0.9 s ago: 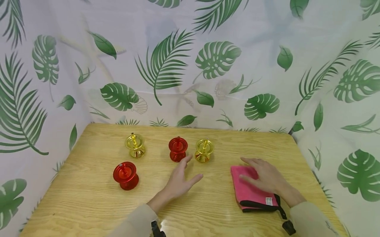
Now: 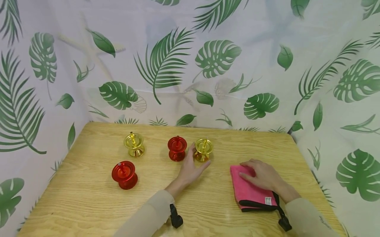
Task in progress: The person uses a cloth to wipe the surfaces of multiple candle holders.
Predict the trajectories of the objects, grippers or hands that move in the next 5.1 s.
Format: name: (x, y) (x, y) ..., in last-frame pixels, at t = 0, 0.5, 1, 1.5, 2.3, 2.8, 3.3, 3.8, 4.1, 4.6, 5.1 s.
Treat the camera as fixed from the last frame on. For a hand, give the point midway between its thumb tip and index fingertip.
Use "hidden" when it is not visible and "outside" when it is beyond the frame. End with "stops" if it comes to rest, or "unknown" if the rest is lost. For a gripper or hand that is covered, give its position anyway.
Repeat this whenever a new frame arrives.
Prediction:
gold candle holder: (202, 150) (203, 149) (203, 149) (206, 155) (205, 163) (202, 166) (205, 170) (204, 173) (204, 174) stops
pink cloth with black trim: (254, 188) (254, 188) (257, 190) (255, 185) (246, 174) (235, 173) (231, 177) (229, 181) (229, 183) (225, 181) (220, 174)
left hand: (207, 148) (208, 145) (209, 145) (213, 151) (214, 157) (212, 161) (214, 165) (215, 168) (215, 169) (217, 172) (215, 174)
right hand: (241, 165) (244, 166) (248, 169) (252, 163) (249, 155) (237, 155) (229, 158) (224, 161) (221, 163) (219, 171) (218, 177)

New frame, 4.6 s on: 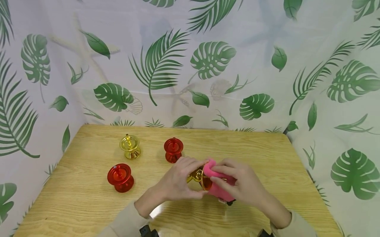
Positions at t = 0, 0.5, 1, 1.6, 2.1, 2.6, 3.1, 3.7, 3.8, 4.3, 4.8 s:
pink cloth with black trim: (221, 182) (216, 175) (221, 185) (222, 187) (221, 190) (222, 197) (222, 189) (225, 192) (226, 192) (220, 189) (219, 195)
right hand: (215, 172) (214, 178) (222, 177) (219, 174) (213, 172) (213, 166) (214, 174) (220, 176) (221, 176) (214, 172) (211, 171)

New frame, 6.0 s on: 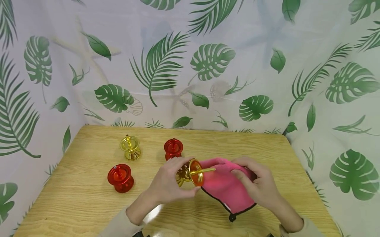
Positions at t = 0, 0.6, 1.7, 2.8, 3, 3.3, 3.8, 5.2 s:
pink cloth with black trim: (229, 186) (218, 188) (220, 192) (217, 186) (218, 188) (219, 189) (223, 186) (218, 195)
right hand: (232, 165) (217, 172) (214, 173) (213, 171) (215, 171) (220, 167) (225, 165) (211, 172)

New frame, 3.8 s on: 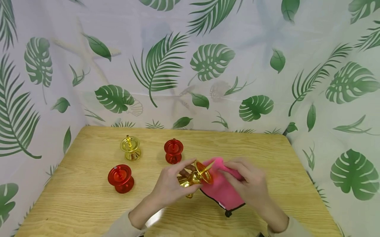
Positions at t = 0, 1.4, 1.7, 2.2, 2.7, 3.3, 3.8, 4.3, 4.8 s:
pink cloth with black trim: (223, 186) (217, 195) (217, 191) (221, 189) (218, 189) (218, 197) (218, 199) (219, 193) (221, 189)
right hand: (225, 165) (211, 172) (213, 173) (224, 167) (219, 171) (212, 174) (211, 174) (221, 170) (224, 169)

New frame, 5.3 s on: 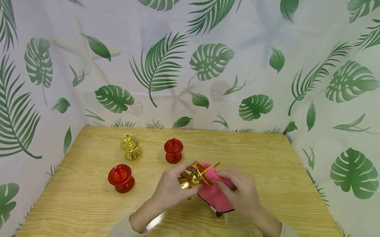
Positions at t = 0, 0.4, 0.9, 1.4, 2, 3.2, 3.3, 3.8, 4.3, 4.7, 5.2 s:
gold candle holder: (195, 178) (193, 174) (192, 170) (195, 173) stops
left hand: (204, 169) (203, 164) (201, 159) (205, 162) (202, 164) (202, 164) (202, 164) (203, 164) (202, 163) (202, 162) (204, 166)
right hand: (218, 175) (226, 172) (220, 175) (217, 173) (217, 171) (215, 171) (216, 171) (218, 171) (216, 170) (214, 170) (217, 171)

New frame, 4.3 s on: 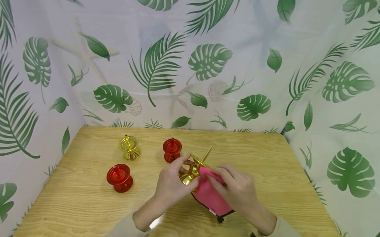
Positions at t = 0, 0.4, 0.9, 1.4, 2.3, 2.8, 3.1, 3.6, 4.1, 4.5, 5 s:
gold candle holder: (194, 171) (193, 171) (194, 170) (194, 170) (198, 182) (202, 187) (204, 190) (204, 188) (201, 185) (199, 181) (197, 181)
pink cloth with black trim: (212, 194) (212, 194) (212, 194) (214, 195) (224, 186) (222, 183) (222, 184) (223, 182) (217, 176) (214, 170) (216, 170)
left hand: (201, 162) (201, 161) (202, 165) (203, 165) (205, 177) (208, 183) (209, 184) (209, 182) (206, 180) (204, 178) (203, 178)
right hand: (215, 169) (212, 169) (216, 170) (218, 172) (223, 162) (218, 163) (217, 167) (220, 167) (218, 171) (217, 177) (215, 183)

